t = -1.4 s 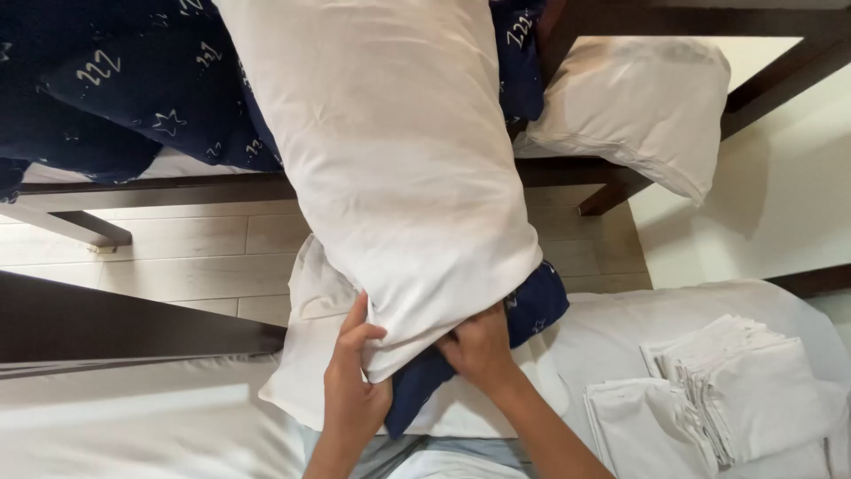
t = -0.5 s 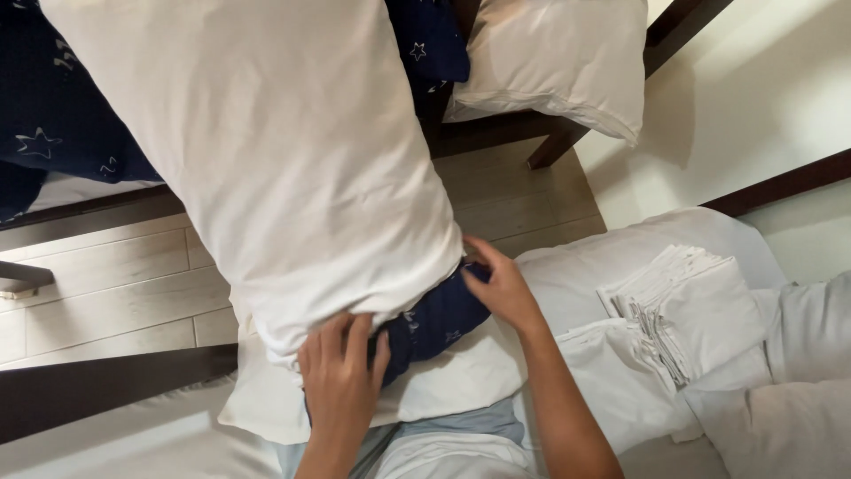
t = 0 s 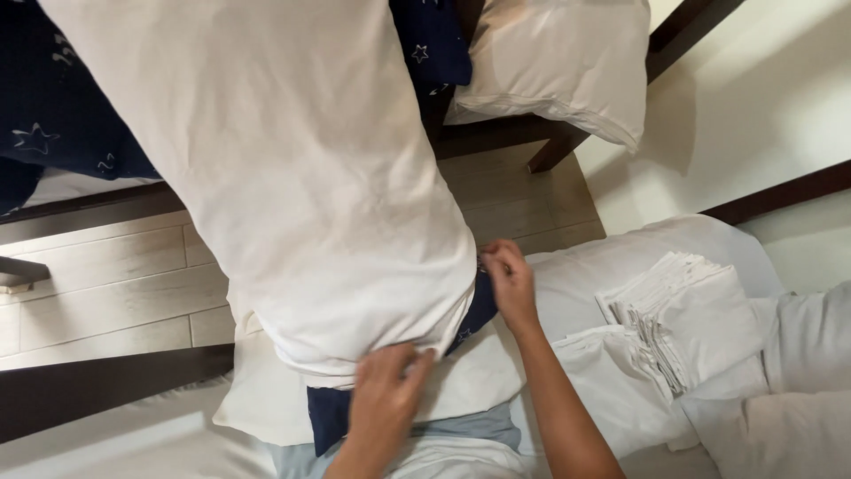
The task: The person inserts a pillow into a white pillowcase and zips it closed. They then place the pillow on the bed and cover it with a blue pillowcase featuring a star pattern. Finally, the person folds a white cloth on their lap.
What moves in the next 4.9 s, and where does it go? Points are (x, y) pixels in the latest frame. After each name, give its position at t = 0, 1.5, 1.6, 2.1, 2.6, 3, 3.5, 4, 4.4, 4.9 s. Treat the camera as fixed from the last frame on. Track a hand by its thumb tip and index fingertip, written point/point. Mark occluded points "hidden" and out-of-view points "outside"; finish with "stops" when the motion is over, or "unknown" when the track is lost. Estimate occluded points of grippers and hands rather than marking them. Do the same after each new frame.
white zippered pillowcase: (293, 160) (315, 167) (317, 169) (295, 194) (286, 99) (295, 137) (291, 144) (300, 143) (308, 157) (299, 156)
navy star-patterned pillow: (472, 317) (386, 376) (383, 379) (424, 352) (354, 279) (351, 307) (346, 318) (359, 313) (380, 322) (362, 313)
left hand: (417, 382)/(428, 353) (261, 352)/(268, 351) (256, 354)/(264, 349) (275, 410)/(262, 386) (217, 262)/(205, 246) (227, 297)/(236, 282) (207, 304)/(223, 288) (232, 288)/(227, 269) (256, 335)/(255, 310) (241, 321)/(225, 307)
right hand: (478, 265)/(485, 258) (475, 274)/(455, 273) (477, 271)/(457, 274) (449, 266)/(428, 257) (435, 196)/(434, 188) (421, 238)/(421, 223) (419, 251)/(427, 214) (450, 261)/(435, 253) (479, 286)/(457, 268) (422, 293)/(426, 270)

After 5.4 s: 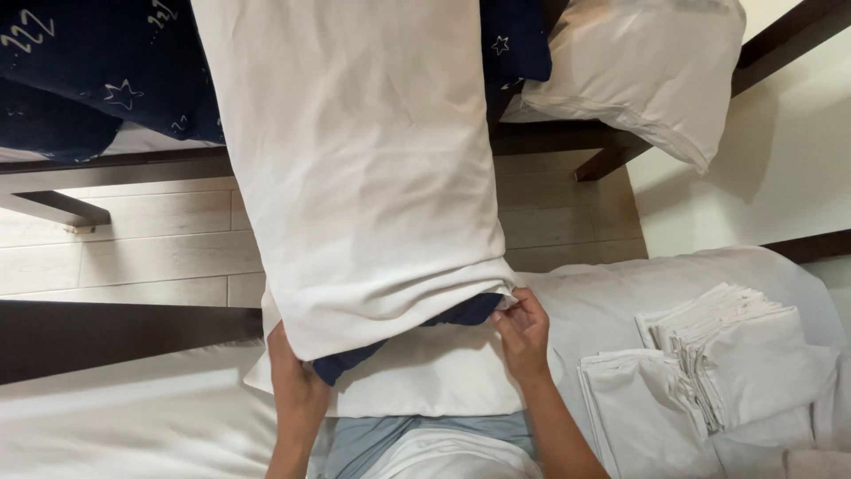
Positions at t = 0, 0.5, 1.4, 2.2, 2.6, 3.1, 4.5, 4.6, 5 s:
white zippered pillowcase: (362, 160) (357, 164) (357, 154) (352, 160) (353, 149) (348, 167) (347, 208) (346, 208) (333, 217)
navy star-patterned pillow: (445, 317) (308, 377) (322, 361) hidden hidden (240, 368) hidden hidden hidden
left hand: (332, 342)/(301, 312) (285, 366)/(275, 348) (266, 340)/(279, 320) (227, 307)/(238, 258) (230, 309)/(220, 274) (311, 301)/(341, 266) (249, 346)/(236, 331) (235, 351)/(234, 345) (205, 356)/(211, 341)
right hand: (494, 316)/(502, 299) (477, 291)/(489, 292) (495, 306)/(480, 289) (511, 263)/(486, 246) (479, 280)/(488, 253) (462, 317)/(467, 293) (487, 335)/(481, 331) (492, 336)/(490, 333) (495, 341)/(496, 342)

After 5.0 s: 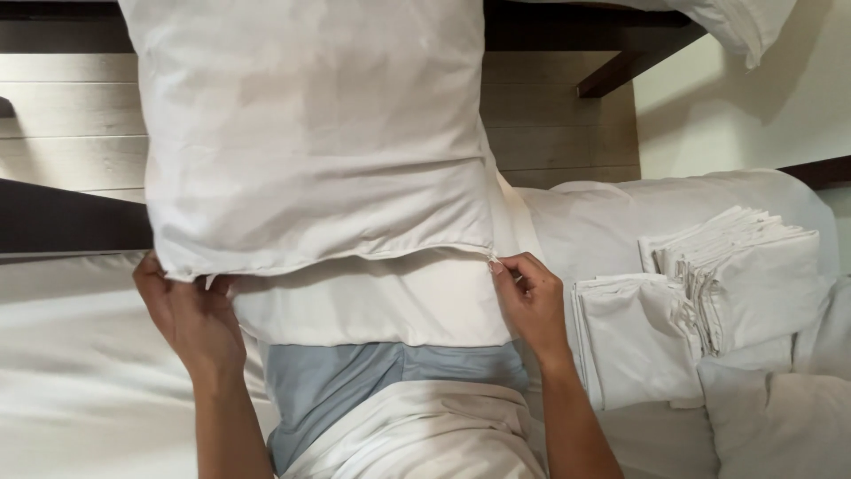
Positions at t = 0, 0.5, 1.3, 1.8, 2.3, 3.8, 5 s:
white zippered pillowcase: (316, 106) (345, 95) (363, 73) (340, 109) (341, 109) stops
left hand: (160, 257)/(169, 243) (233, 264)/(228, 265) (216, 287)/(221, 286) (374, 301)/(364, 302) (509, 269)/(497, 249) (478, 252)/(470, 251) (461, 242)/(458, 240)
right hand: (494, 266)/(494, 268) (310, 324)/(289, 277) (270, 316)/(237, 284) (428, 312)/(415, 302) (513, 255)/(510, 245) (519, 253)/(521, 246) (527, 259)/(536, 245)

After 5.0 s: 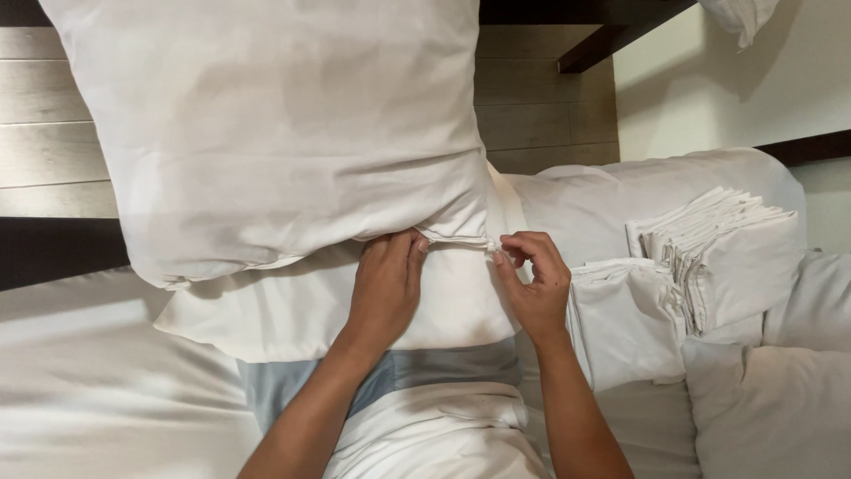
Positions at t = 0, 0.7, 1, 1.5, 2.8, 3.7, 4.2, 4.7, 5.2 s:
white zippered pillowcase: (286, 106) (289, 89) (309, 90) (292, 35) (362, 247) (400, 95) (398, 203) (380, 237) (376, 226)
left hand: (426, 243)/(422, 239) (418, 247)/(415, 247) (360, 257)/(354, 256) (239, 231)/(201, 219) (304, 246)/(237, 160) unknown
right hand: (496, 253)/(505, 239) (441, 220)/(424, 255) (482, 218)/(463, 250) (514, 191)/(499, 207) (436, 105)/(437, 41) (832, 117)/(796, 61) (669, 207)/(648, 184) (451, 213)/(467, 142) (459, 217)/(478, 144)

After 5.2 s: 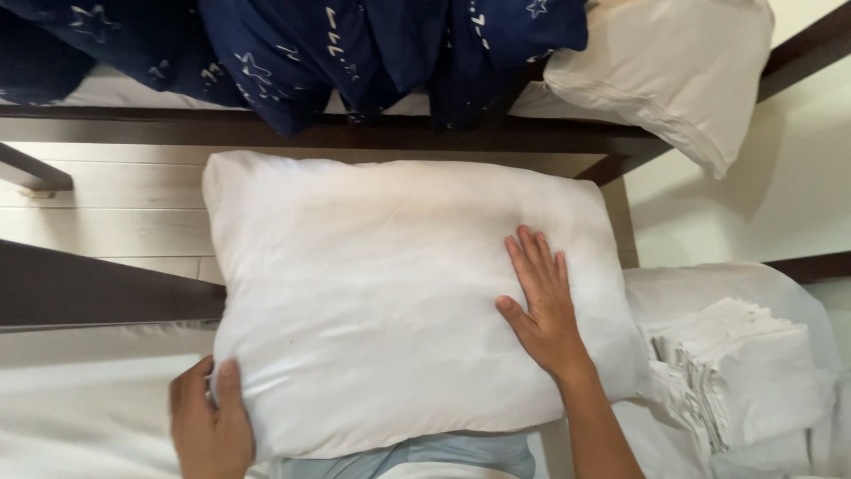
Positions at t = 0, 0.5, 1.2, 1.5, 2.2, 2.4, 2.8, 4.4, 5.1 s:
white zippered pillowcase: (419, 299) (428, 297) (427, 295) (437, 297) (442, 273) (470, 218) (419, 286) (596, 208) (720, 89)
left hand: (232, 362)/(214, 357) (219, 337)/(221, 348) (289, 336)/(253, 302) (374, 306)/(345, 251) (238, 323)/(222, 291) (242, 327)/(232, 294) (297, 355)/(264, 291) unknown
right hand: (494, 297)/(512, 237) (477, 311)/(491, 247) (470, 306)/(483, 243) (550, 281)/(549, 238) (757, 261)/(756, 245) (756, 265)/(757, 236) (663, 294)/(663, 267) (791, 317)/(765, 291) outside

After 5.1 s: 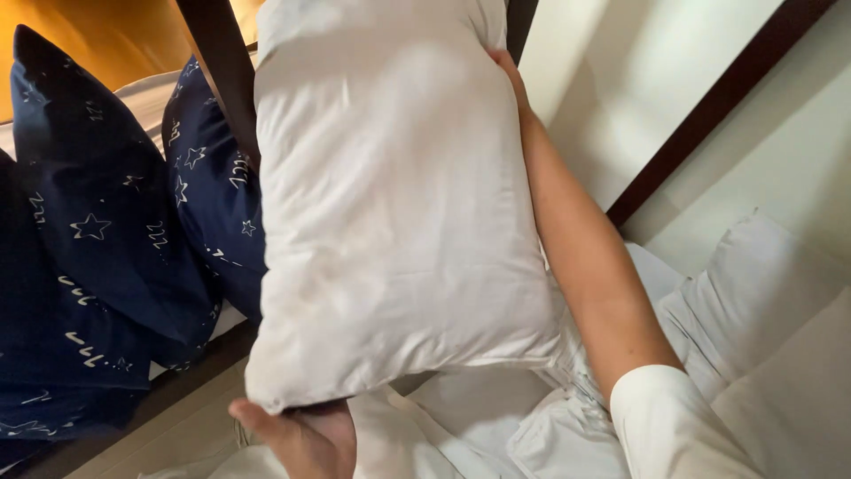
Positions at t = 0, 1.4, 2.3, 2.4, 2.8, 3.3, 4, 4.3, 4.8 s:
white zippered pillowcase: (396, 200) (400, 75) (399, 60) (397, 46) (392, 32) (394, 21) (396, 12) (373, 16) (386, 66)
navy star-patterned pillow: hidden (418, 155) (449, 131) (384, 110) (372, 82) (372, 58) (366, 58) (357, 63) (348, 61)
left hand: (279, 392)/(288, 335) (367, 133)/(320, 128) (342, 94)/(293, 71) (337, 84)/(291, 70) (310, 110)/(305, 111) (320, 132)/(300, 84) (296, 104)/(291, 88) (281, 114)/(275, 105) (272, 257)/(256, 246)
right hand: (565, 40)/(550, 34) (507, 83)/(532, 56) (473, 111)/(493, 91) (469, 81)/(489, 59) (466, 55)/(484, 38) (505, 74)/(537, 37) (366, 104)/(357, 84) (364, 121)/(350, 94) (316, 234)/(300, 197)

